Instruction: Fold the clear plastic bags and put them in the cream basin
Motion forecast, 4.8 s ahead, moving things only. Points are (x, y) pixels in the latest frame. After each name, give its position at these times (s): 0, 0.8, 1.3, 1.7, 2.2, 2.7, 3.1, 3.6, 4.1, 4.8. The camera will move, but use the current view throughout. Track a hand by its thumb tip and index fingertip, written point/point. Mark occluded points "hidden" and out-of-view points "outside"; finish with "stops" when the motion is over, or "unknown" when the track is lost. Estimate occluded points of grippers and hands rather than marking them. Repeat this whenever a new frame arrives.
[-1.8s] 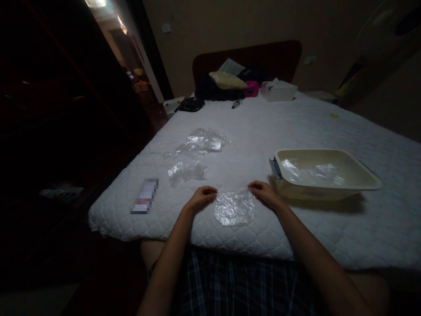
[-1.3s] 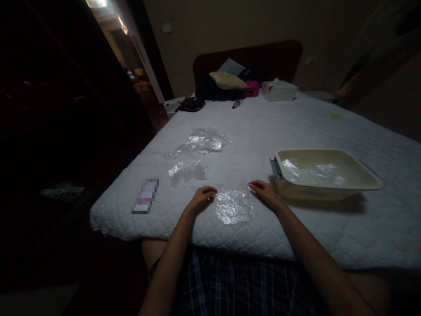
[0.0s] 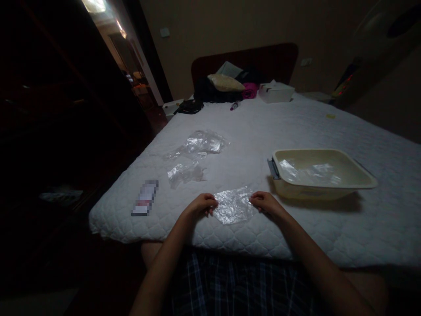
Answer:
left hand: (220, 203)/(217, 204) (218, 199)/(216, 197) (215, 201)/(218, 199) (215, 205)/(221, 200) (220, 210)/(221, 205) (217, 209)/(221, 206) (218, 209)/(222, 205) (219, 209)/(223, 207) (219, 210)/(224, 207) (220, 219)/(226, 217)
right hand: (249, 199)/(251, 200) (250, 193)/(251, 191) (252, 196)/(251, 193) (252, 195)/(251, 193) (254, 197)/(251, 192) (253, 196)/(252, 192) (254, 198)/(252, 194) (255, 197)/(254, 194) (256, 199)/(253, 195) (258, 201)/(254, 197)

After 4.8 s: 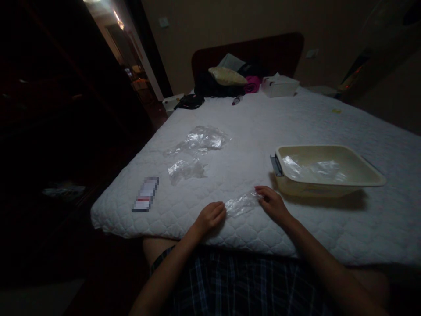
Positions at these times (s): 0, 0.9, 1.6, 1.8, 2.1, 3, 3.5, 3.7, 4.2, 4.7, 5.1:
clear plastic bag: (241, 203) (235, 207) (240, 205) (240, 205) (241, 205) (234, 198) (232, 203) (233, 203) (232, 201) (232, 192) (231, 190)
left hand: (221, 216)/(226, 213) (218, 217)/(223, 210) (227, 223)/(235, 216) (225, 218)/(229, 212) (223, 215)/(228, 212) (217, 215)/(221, 210) (224, 204)/(228, 199) (224, 204)/(228, 200) (226, 203)/(228, 199) (226, 198)/(227, 201) (225, 195)/(226, 201)
right hand: (259, 198)/(255, 194) (243, 224)/(238, 206) (260, 193)/(255, 192) (262, 192)/(259, 192) (262, 192)/(260, 190) (243, 205)/(238, 203) (243, 202)/(235, 200) (243, 201)/(236, 197) (243, 204)/(237, 201) (239, 198)/(241, 195) (239, 193)/(241, 194)

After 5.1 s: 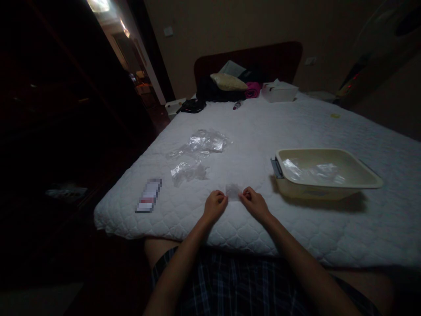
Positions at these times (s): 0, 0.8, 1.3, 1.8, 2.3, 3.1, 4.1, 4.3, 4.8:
clear plastic bag: (233, 192) (234, 193) (232, 192) (232, 192) (233, 192) (235, 195) (239, 196) (240, 197) (271, 179)
left hand: (227, 196)/(228, 202) (227, 196)/(225, 198) (228, 196)/(227, 198) (226, 194)/(226, 199) (227, 199)/(232, 193) (227, 196)/(231, 196) (236, 195)/(234, 196) (236, 195)/(234, 195) (232, 190)/(232, 194)
right hand: (241, 195)/(243, 196) (240, 193)/(242, 193) (240, 195)/(237, 193) (239, 194)/(235, 190) (239, 194)/(235, 190) (244, 189)/(241, 188) (245, 190)/(244, 192) (244, 191)/(243, 193) (278, 174)/(279, 177)

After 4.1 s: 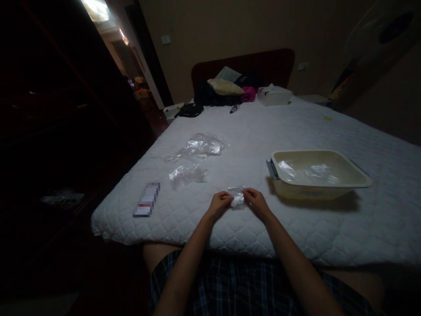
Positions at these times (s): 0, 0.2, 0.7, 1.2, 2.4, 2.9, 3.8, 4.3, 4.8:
clear plastic bag: (237, 197) (237, 199) (266, 180) (319, 172) (310, 177) (312, 174) (319, 173) (324, 172) (324, 172)
left hand: (234, 197)/(231, 198) (234, 197)/(232, 197) (229, 192)/(230, 196) (229, 191)/(230, 196) (230, 193)/(230, 197) (229, 193)/(230, 198) (229, 193)/(230, 198) (224, 193)/(227, 199) (199, 183)/(196, 176)
right hand: (242, 192)/(241, 194) (241, 193)/(241, 195) (273, 176)/(274, 178) (322, 166)/(328, 160) (306, 174)/(308, 171) (307, 166)/(311, 168) (287, 152)/(283, 150) (233, 190)/(229, 185) (233, 189)/(230, 184)

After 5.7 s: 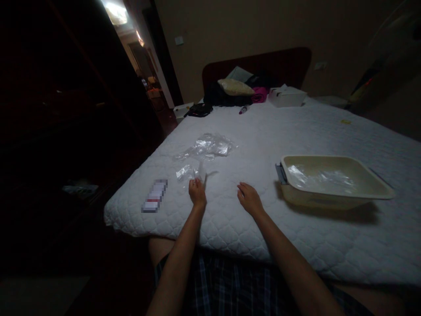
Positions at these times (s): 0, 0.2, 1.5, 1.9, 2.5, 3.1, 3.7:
clear plastic bag: (199, 176) (198, 170) (230, 186) (235, 181) (238, 182) (247, 179) (237, 194)
clear plastic bag: (197, 177) (197, 174) (222, 204) (200, 190) (194, 183) (192, 188) (192, 188)
left hand: (197, 179)/(201, 183) (197, 174)/(200, 177) (217, 181)/(220, 192) (185, 176)/(191, 182) (191, 175)/(185, 176) (234, 192)/(232, 189) (231, 190)/(232, 189)
right hand: (239, 191)/(237, 186) (239, 191)/(237, 186) (243, 190)/(241, 190) (248, 185)/(247, 189) (249, 187)/(247, 191) (263, 193)/(263, 192) (252, 202)/(251, 207)

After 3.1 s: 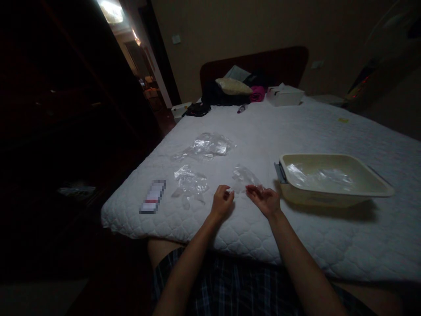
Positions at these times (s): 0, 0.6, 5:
clear plastic bag: (246, 178) (236, 194) (245, 206)
right hand: (262, 192)/(262, 192) (251, 201)/(250, 207) unknown

